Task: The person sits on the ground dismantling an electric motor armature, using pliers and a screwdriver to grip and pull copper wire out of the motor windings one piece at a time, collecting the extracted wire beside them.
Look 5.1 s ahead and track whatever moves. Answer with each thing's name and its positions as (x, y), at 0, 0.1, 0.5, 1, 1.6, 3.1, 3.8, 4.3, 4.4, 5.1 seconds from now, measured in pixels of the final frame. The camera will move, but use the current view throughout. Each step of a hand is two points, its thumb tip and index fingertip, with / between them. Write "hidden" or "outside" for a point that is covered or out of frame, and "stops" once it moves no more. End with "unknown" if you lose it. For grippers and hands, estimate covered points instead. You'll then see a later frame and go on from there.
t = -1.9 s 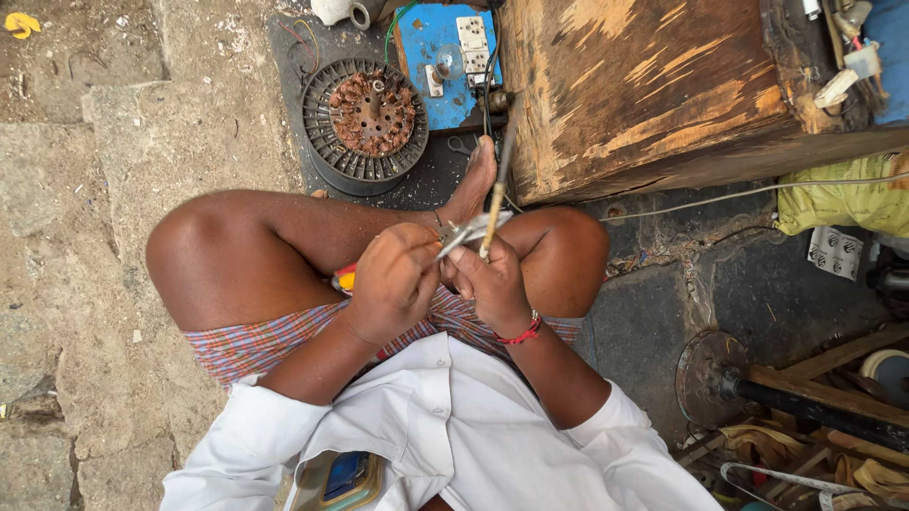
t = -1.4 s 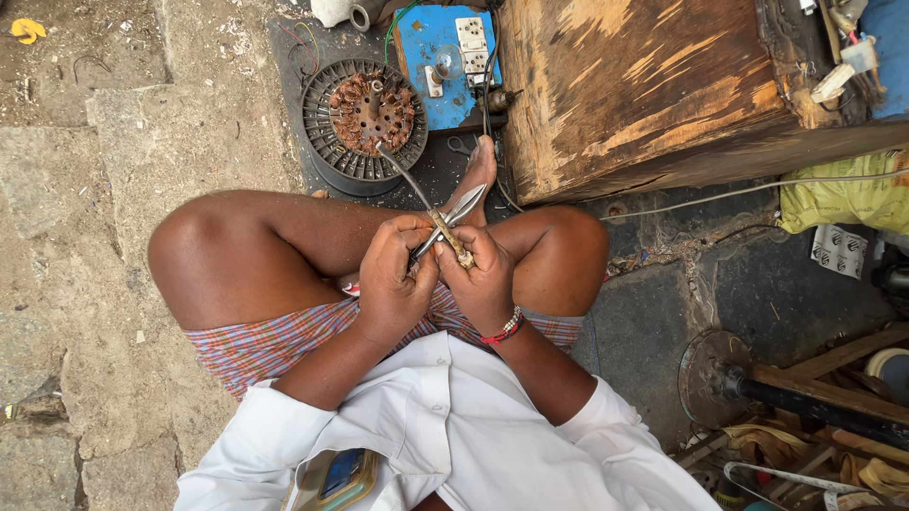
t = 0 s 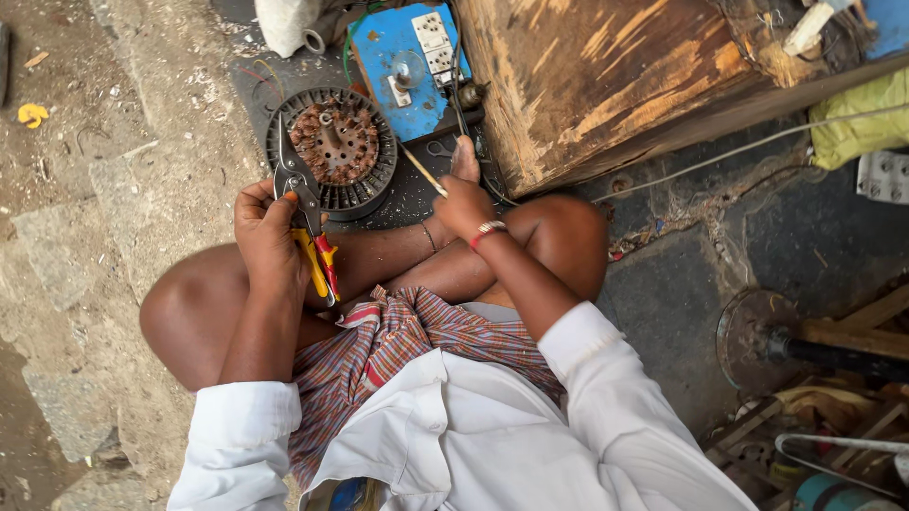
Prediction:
metal snips with red and yellow handles: (305, 210) (312, 210) (335, 220) (366, 218) (386, 222) (407, 229) (407, 232) (406, 236) (406, 236) (422, 230)
wooden-handled screwdriver: (422, 170) (413, 166) (404, 198) stops
left hand: (288, 192)/(276, 181) (295, 196)/(285, 185) (319, 212)/(312, 192) (359, 216)/(344, 181) (372, 220)/(361, 182) (383, 223)/(375, 189) (382, 226)/(382, 195) (379, 229)/(379, 205) (377, 228)/(378, 204) (403, 218)/(393, 195)
right hand: (434, 188)/(437, 184) (415, 179)/(421, 173) (392, 153)/(397, 134) (384, 277)/(387, 257) (402, 272)/(397, 270) (433, 260)/(444, 251) (433, 268)/(447, 255) (423, 270)/(439, 264) (422, 270)/(439, 264) (443, 270)/(455, 236)

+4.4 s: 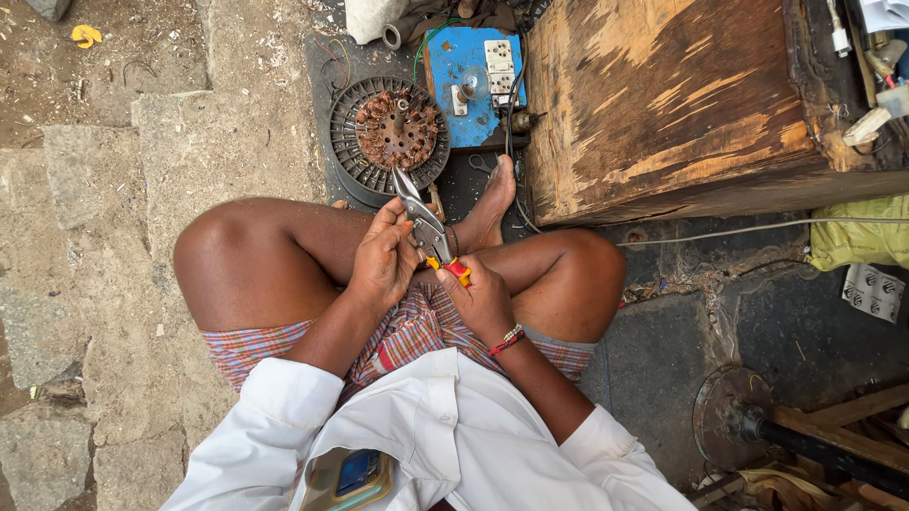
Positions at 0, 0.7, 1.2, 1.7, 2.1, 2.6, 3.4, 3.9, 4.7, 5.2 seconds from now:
metal snips with red and yellow handles: (432, 236) (448, 234) (447, 236) (469, 237) (470, 244) (468, 251) (487, 251) (475, 256) (497, 205) (498, 196)
left hand: (407, 221)/(413, 199) (432, 218)/(428, 195) (441, 229)/(425, 198) (457, 235)/(449, 198) (454, 237)/(456, 214) (454, 227)/(454, 218) (468, 209)/(476, 203) (458, 236)/(465, 220) (391, 149)/(385, 123) (411, 146)/(417, 108)
right hand: (440, 271)/(455, 271) (458, 277)/(478, 247) (462, 262)/(469, 252) (472, 269)/(484, 261) (480, 279)/(499, 277) (474, 296)/(490, 286) (498, 297)/(484, 276) (485, 305)/(450, 281) (516, 245)/(512, 240) (527, 230)/(530, 227)

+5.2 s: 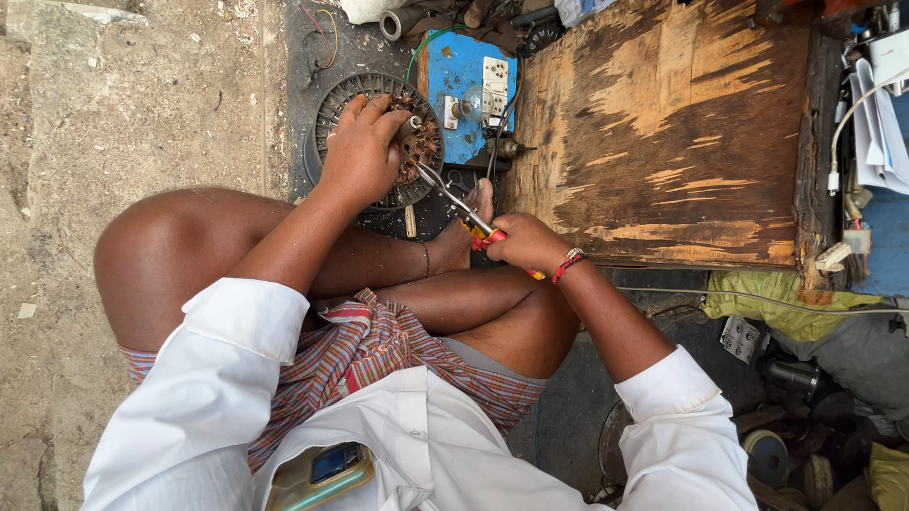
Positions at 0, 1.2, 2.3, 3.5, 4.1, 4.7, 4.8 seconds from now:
metal snips with red and yellow handles: (467, 213) (473, 207) (469, 200) (464, 194) (462, 190) (459, 198) (460, 197)
left hand: (390, 146)/(405, 108) (399, 143)/(405, 117) (393, 142)/(410, 112) (384, 148)/(401, 102) (478, 221)/(487, 207) (371, 154)/(380, 135) (364, 94)/(358, 70)
right hand: (491, 253)/(493, 249) (500, 249)/(500, 245) (484, 233)/(503, 228) (472, 237)/(483, 228) (484, 228)/(490, 212) (477, 239)/(470, 232) (476, 240)/(471, 232)

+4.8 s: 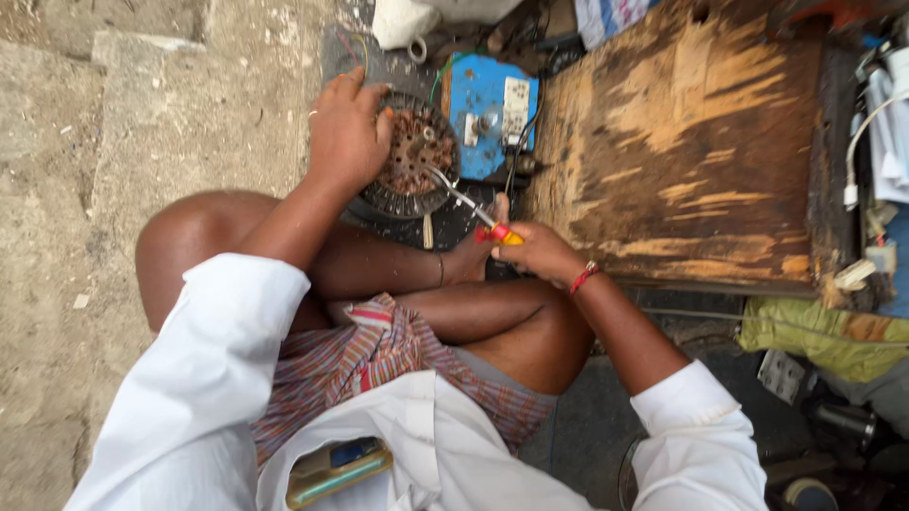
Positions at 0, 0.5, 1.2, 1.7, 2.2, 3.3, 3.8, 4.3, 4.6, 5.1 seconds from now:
metal snips with red and yellow handles: (480, 213) (480, 220) (474, 226) (474, 222) (478, 218) (479, 223) (455, 228) (454, 217) (458, 212) (473, 197)
left hand: (390, 112)/(385, 91) (414, 148)/(414, 103) (414, 148)/(410, 100) (417, 152)/(411, 94) (451, 145)/(429, 106) (454, 150)/(438, 134) (437, 159)/(422, 128) (435, 146)/(419, 121) (433, 133)/(416, 106) (439, 131)/(431, 111)
right hand: (494, 255)/(490, 248) (498, 262)/(486, 248) (489, 256)/(511, 252) (480, 259)/(497, 253) (486, 248)/(499, 244) (482, 252)/(502, 255) (465, 250)/(485, 250) (455, 233)/(476, 231) (461, 215)/(479, 206) (479, 221)/(500, 219)

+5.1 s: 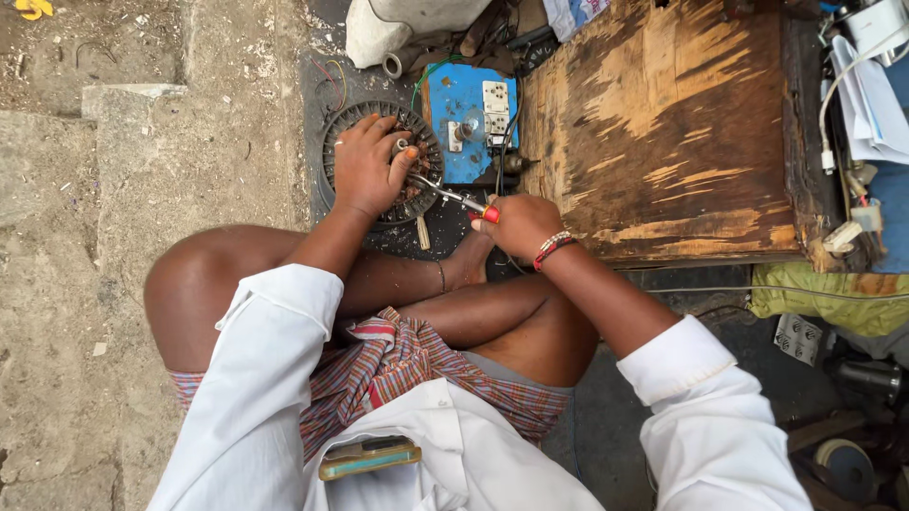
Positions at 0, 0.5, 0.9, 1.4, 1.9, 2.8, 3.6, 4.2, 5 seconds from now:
metal snips with red and yellow handles: (464, 202) (470, 200) (470, 199) (466, 205) (470, 204) (460, 203) (486, 232) (443, 273) (443, 256)
left hand: (421, 142)/(412, 124) (427, 145)/(414, 127) (428, 144)/(415, 127) (425, 146)/(412, 131) (431, 148)/(415, 133) (424, 136)/(404, 115) (377, 145)/(367, 140) (435, 247)/(443, 250) (434, 246)/(440, 236)
right hand: (474, 224)/(494, 220) (480, 228)/(502, 217) (477, 227)/(498, 219) (472, 232)/(491, 227) (486, 228)/(495, 201) (457, 225)/(486, 219) (486, 266)/(495, 255) (447, 308)/(450, 305) (453, 289)/(461, 284)

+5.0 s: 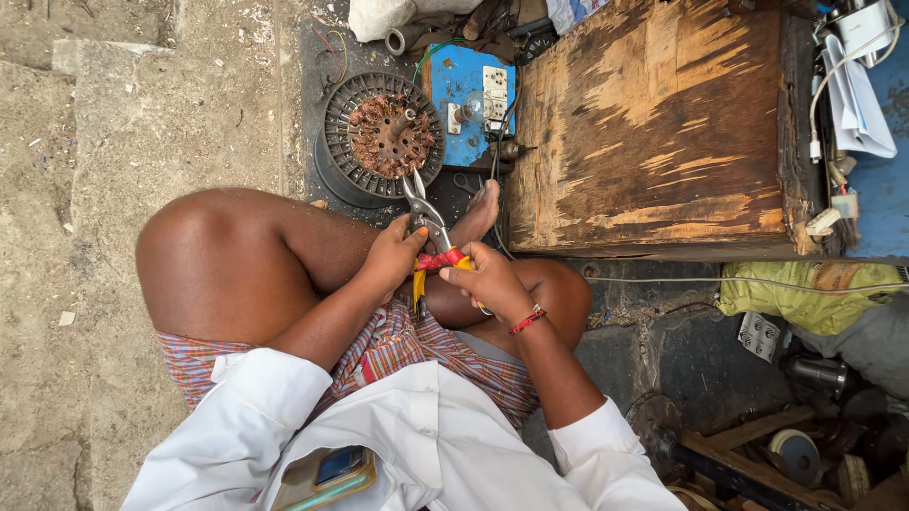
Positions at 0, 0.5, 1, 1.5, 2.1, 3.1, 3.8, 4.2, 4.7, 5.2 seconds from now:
metal snips with red and yellow handles: (435, 238) (445, 230) (456, 213) (459, 210) (461, 208) (457, 209) (457, 209) (460, 206) (457, 205) (450, 213)
left hand: (426, 229)/(431, 219) (418, 210)/(414, 202) (394, 119)/(410, 82) (401, 127)/(419, 105) (400, 136)/(418, 114) (394, 147)/(411, 116) (402, 141)/(416, 110) (427, 126)/(421, 109) (434, 116)/(422, 115) (425, 118)/(416, 125)
right hand: (444, 272)/(451, 267) (453, 260)/(465, 255) (465, 250)/(480, 231) (468, 247)/(487, 232) (476, 244)/(492, 224) (466, 241)/(488, 232) (470, 226)/(473, 233) (479, 225)/(476, 236) (470, 238)/(477, 238) (459, 245)/(473, 234)

